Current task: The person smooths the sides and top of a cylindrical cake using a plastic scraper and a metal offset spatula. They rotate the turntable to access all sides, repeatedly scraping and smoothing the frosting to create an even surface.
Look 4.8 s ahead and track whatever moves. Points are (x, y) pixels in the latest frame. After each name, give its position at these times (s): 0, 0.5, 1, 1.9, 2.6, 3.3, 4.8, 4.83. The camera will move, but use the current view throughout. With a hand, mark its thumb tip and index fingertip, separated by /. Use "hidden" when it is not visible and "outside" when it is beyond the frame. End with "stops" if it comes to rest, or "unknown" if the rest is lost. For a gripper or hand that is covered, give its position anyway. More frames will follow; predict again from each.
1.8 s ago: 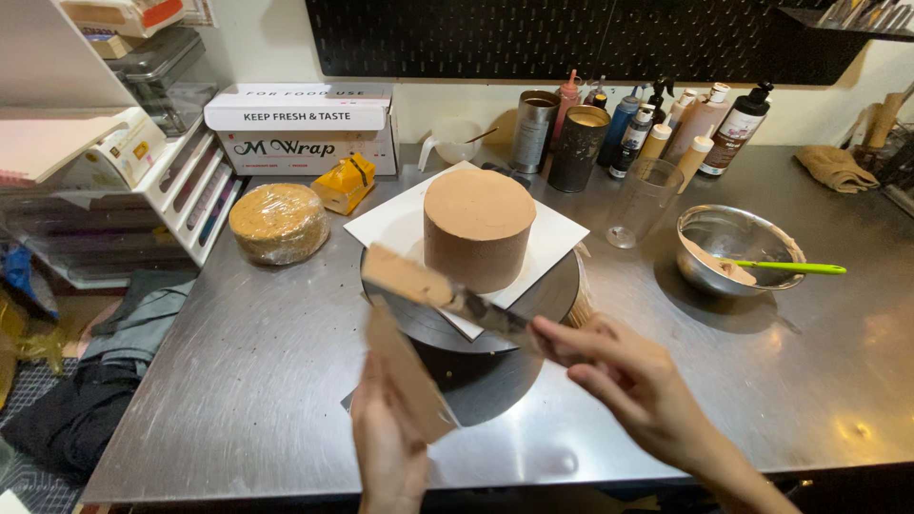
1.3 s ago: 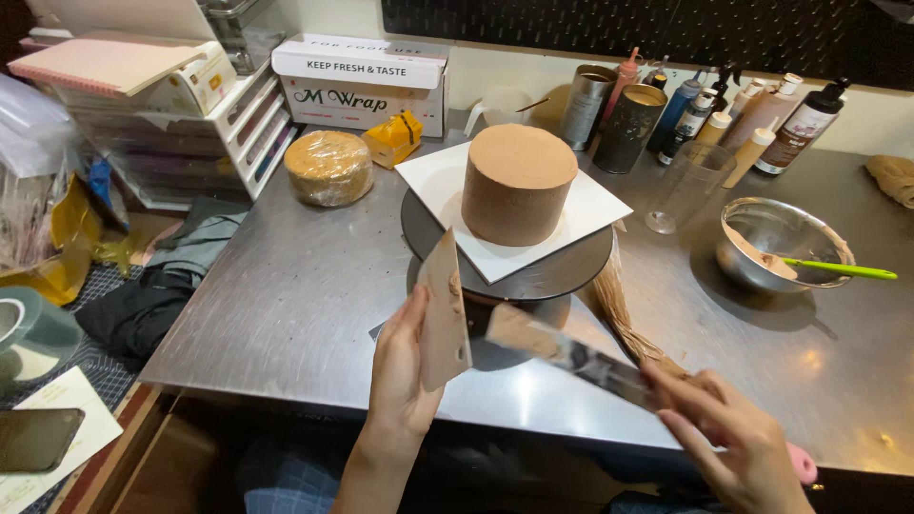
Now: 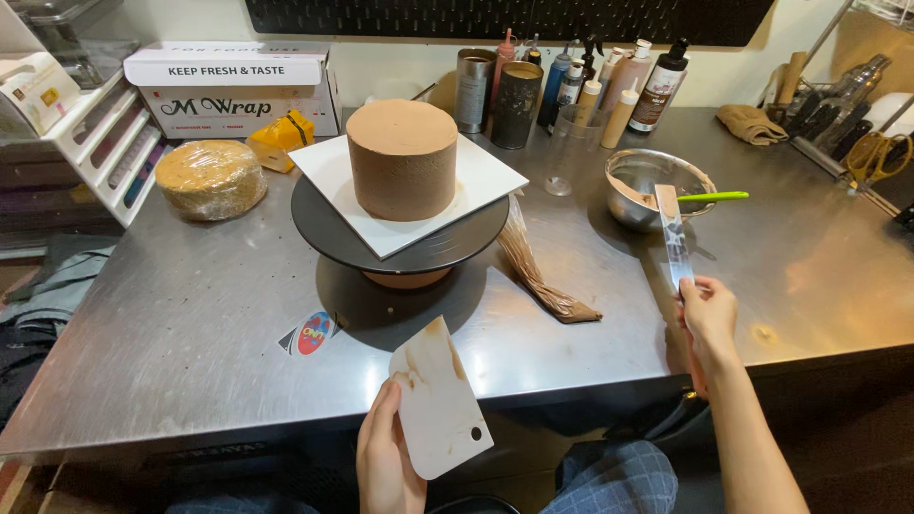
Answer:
white plastic scraper: (438, 400) (465, 373) (486, 335) (540, 143) (466, 142) (459, 152) (425, 155) (425, 155)
metal spatula with pink handle: (681, 274) (657, 264) (617, 285) stops
black cake turntable: (401, 228) (401, 228) (401, 228) (401, 228) (396, 228) (407, 241) (381, 216) (381, 216)
left hand: (390, 385)/(414, 367) (419, 369)/(433, 363) (455, 361)/(463, 352) (407, 299)/(412, 287) (415, 290)/(409, 268) (429, 293)/(409, 262) (394, 292)/(379, 254) (386, 287)/(369, 251)
right hand: (678, 271)/(678, 273) (660, 269)/(663, 240) (608, 276)/(605, 255) (542, 169)/(548, 162) (471, 159)/(475, 157) (460, 173)/(464, 167) (425, 180)/(432, 173) (425, 179)/(432, 173)

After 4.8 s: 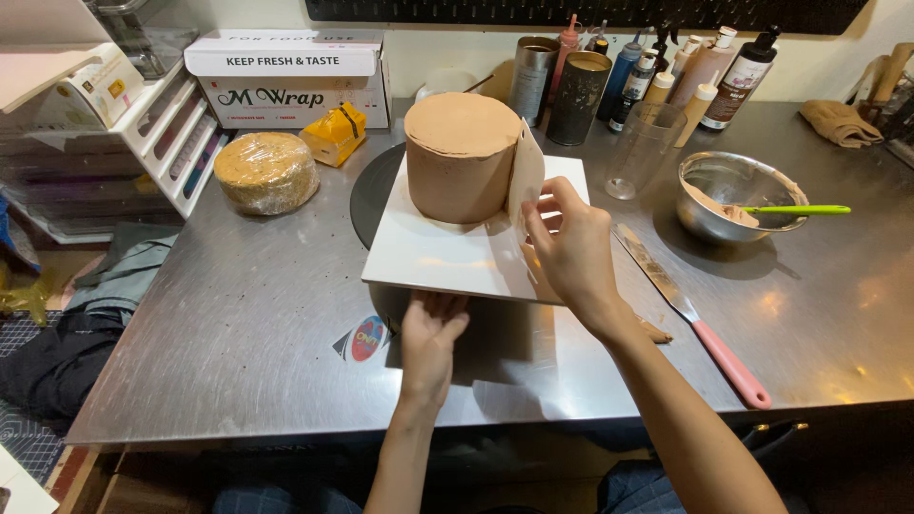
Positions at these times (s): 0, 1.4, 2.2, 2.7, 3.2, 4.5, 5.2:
white plastic scraper: (526, 177) (546, 190) (488, 317) (436, 304) (446, 295) (395, 276) (342, 299)
piping bag of chocolate frosting: (653, 331) (653, 331) (653, 331) (692, 200) (723, 150) (695, 115) (712, 74)
chocolate frosted cake on white square board: (461, 158) (477, 164) (473, 149) (471, 160) (480, 160) (466, 158) (467, 154)
black cake turntable: (450, 228) (466, 237) (472, 221) (469, 233) (475, 238) (450, 230) (447, 217)
left hand: (465, 316)/(447, 274) (526, 332)/(502, 287) (471, 347)/(478, 325) (415, 324)/(429, 295) (431, 319)/(442, 284) (380, 297)/(392, 266) (334, 322)/(344, 286)
right hand: (524, 205)/(531, 197) (541, 217)/(548, 211) (509, 367)/(510, 341) (679, 261)/(677, 264) (702, 126)/(656, 172) (646, 91)/(608, 140) (649, 55)/(613, 111)

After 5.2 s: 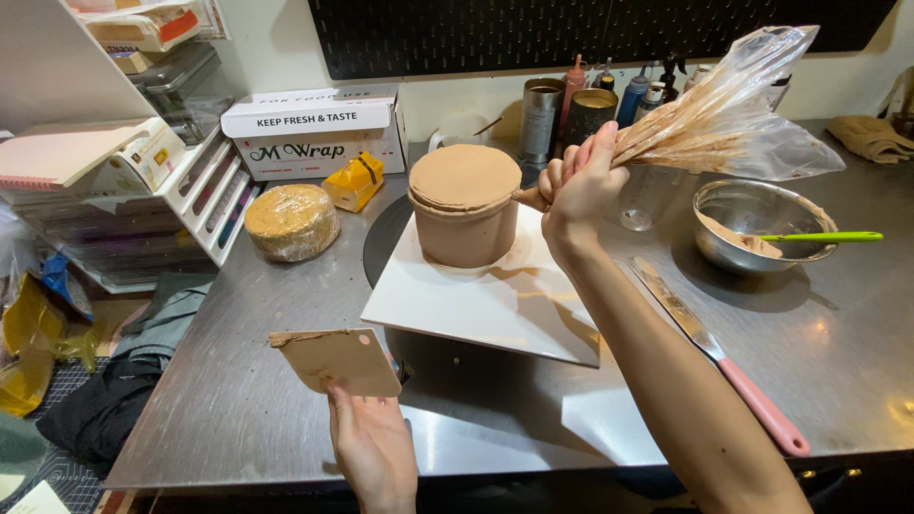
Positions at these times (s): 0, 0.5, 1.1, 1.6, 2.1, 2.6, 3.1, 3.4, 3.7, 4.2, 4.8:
white plastic scraper: (337, 361) (352, 367) (312, 354) (473, 335) (663, 366) (818, 267) (801, 317) (737, 266) (599, 228) (543, 222) (533, 245)
piping bag of chocolate frosting: (685, 131) (696, 120) (703, 68) (594, 286) (609, 309) stops
black cake turntable: (450, 266) (459, 262) (486, 266) (486, 266) (486, 266) (486, 266) (486, 266) (486, 266) (481, 276) (471, 277) (460, 275)
left hand: (327, 386)/(340, 347) (342, 389)/(357, 350) (299, 380)/(312, 343) (445, 378)/(474, 370) (625, 427)/(652, 423) (583, 487)/(597, 466) (579, 451)/(591, 433) (491, 390)/(488, 371) (397, 394)/(373, 368) (395, 403)/(376, 372) (427, 413)/(422, 379)
right hand: (618, 121)/(589, 172) (619, 114)/(590, 164) (632, 126)/(615, 177) (598, 293)/(617, 296) (677, 401)/(658, 387) (812, 277)/(826, 240) (806, 350)/(808, 312) (764, 294)/(762, 298) (610, 240)/(614, 239) (551, 237)/(555, 236) (534, 265)/(539, 263)

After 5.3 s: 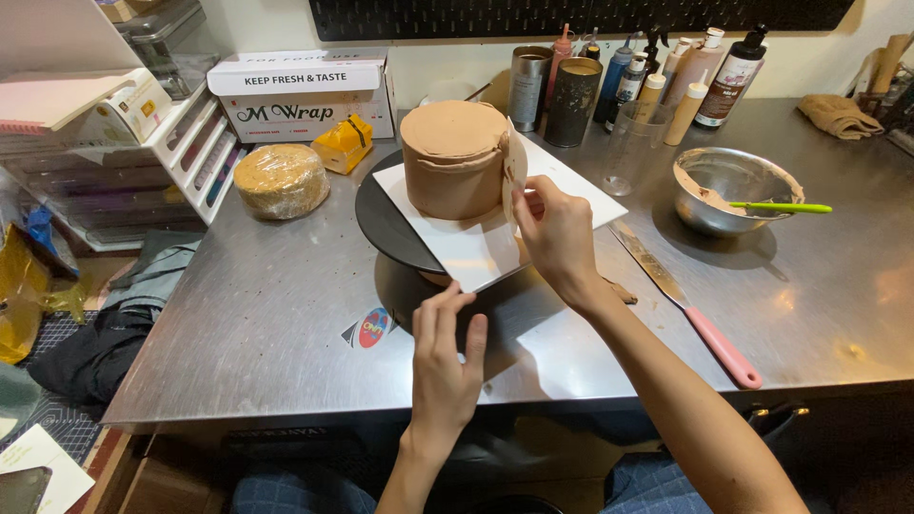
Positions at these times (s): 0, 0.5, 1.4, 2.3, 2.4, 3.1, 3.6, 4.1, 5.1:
white plastic scraper: (514, 174) (518, 175) (523, 170) (514, 158) (512, 158) (498, 159) (494, 159) (494, 165) (509, 169)
left hand: (480, 317)/(468, 297) (433, 278)/(412, 257) (490, 299)/(448, 262) (457, 300)/(426, 272) (479, 306)/(451, 275) (428, 303)/(413, 285) (391, 275)/(377, 255) (477, 307)/(464, 284) (430, 271)/(397, 246)
right hand: (516, 193)/(516, 188) (518, 195)/(520, 190) (522, 191)/(524, 186) (512, 182)/(516, 175) (510, 180)/(514, 173) (496, 183)/(500, 178) (492, 184)/(497, 178) (493, 192)/(497, 183) (507, 199)/(513, 192)

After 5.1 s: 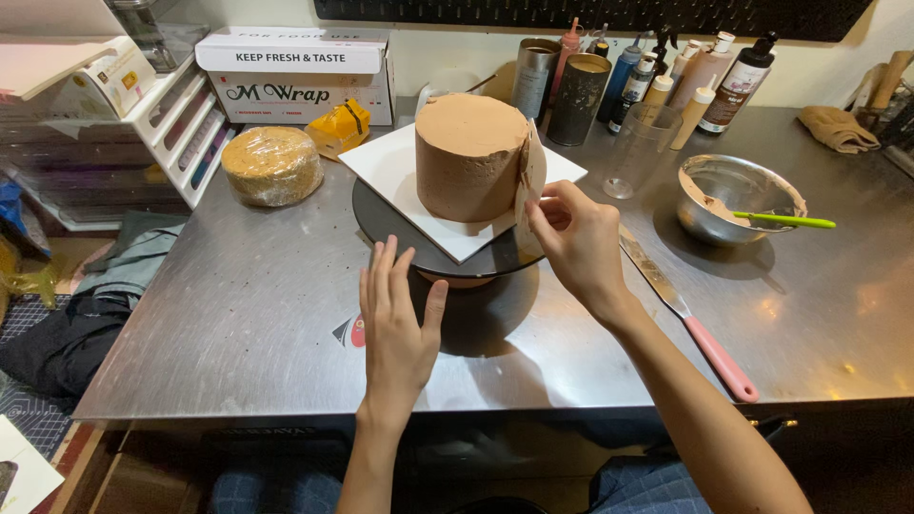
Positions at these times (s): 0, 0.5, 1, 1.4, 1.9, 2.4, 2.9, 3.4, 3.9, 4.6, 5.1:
white plastic scraper: (533, 174) (535, 171) (528, 171) (520, 168) (509, 170) (506, 172) (510, 175) (519, 177) (526, 174) (524, 170) (510, 169)
chocolate frosted cake on white square board: (468, 158) (473, 152) (471, 150) (462, 143) (450, 145) (447, 146) (447, 151) (458, 153) (468, 152) (466, 144) (455, 142)
black cake turntable: (460, 230) (464, 229) (465, 224) (457, 211) (446, 207) (440, 210) (441, 219) (451, 224) (457, 223) (462, 214) (450, 208)
left hand: (445, 283)/(407, 252) (523, 323)/(485, 267) (448, 303)/(419, 266) (458, 296)/(434, 259) (454, 320)/(424, 294) (403, 274)/(374, 252) (525, 332)/(492, 283) (464, 287)/(423, 255) (446, 272)/(409, 242) (476, 300)/(449, 254) (499, 316)/(449, 270)
right hand: (529, 206)/(535, 198) (532, 202)/(538, 195) (526, 201)/(531, 192) (517, 198)/(523, 191) (505, 200)/(512, 193) (503, 200)/(512, 193) (508, 203)/(517, 194) (518, 205)/(524, 196) (523, 206)/(531, 199) (519, 199)/(527, 192) (506, 199)/(516, 192)

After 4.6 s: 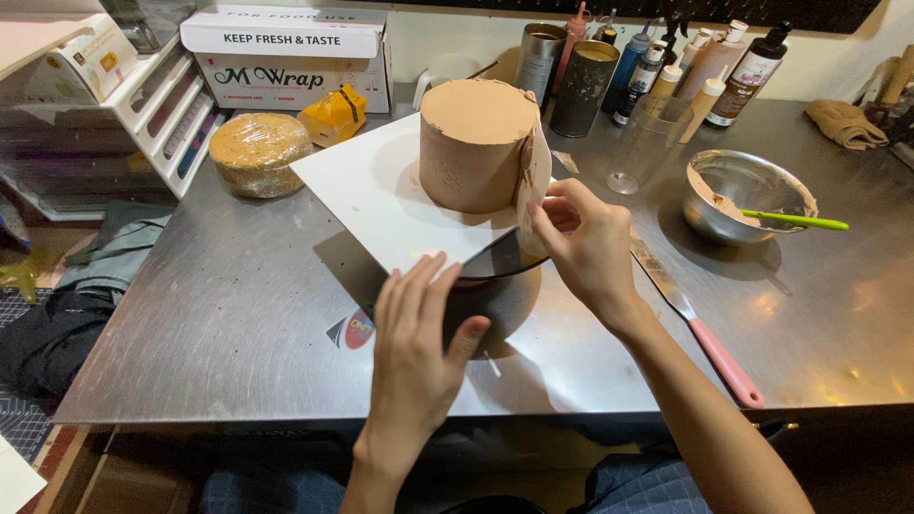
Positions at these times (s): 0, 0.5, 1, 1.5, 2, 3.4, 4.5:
white plastic scraper: (536, 173) (520, 171) (510, 168) (503, 171) (510, 175) (433, 417) (380, 290)
metal spatula with pink handle: (687, 311) (687, 311) (687, 311) (687, 311) (687, 311) (751, 352) (709, 353)
black cake turntable: (468, 226) (463, 216) (455, 211) (449, 212) (449, 221) (457, 210) (457, 210)
left hand: (484, 322)/(452, 266) (508, 338)/(452, 283) (393, 288)/(367, 248) (361, 261)/(350, 249) (464, 322)/(452, 292) (419, 444)/(443, 395) (359, 309)/(378, 275)
right hand: (530, 205)/(538, 197) (515, 204)/(526, 196) (504, 204)/(515, 195) (496, 206)/(508, 197) (502, 213)/(513, 200) (770, 372)/(800, 357) (728, 393)/(714, 379)

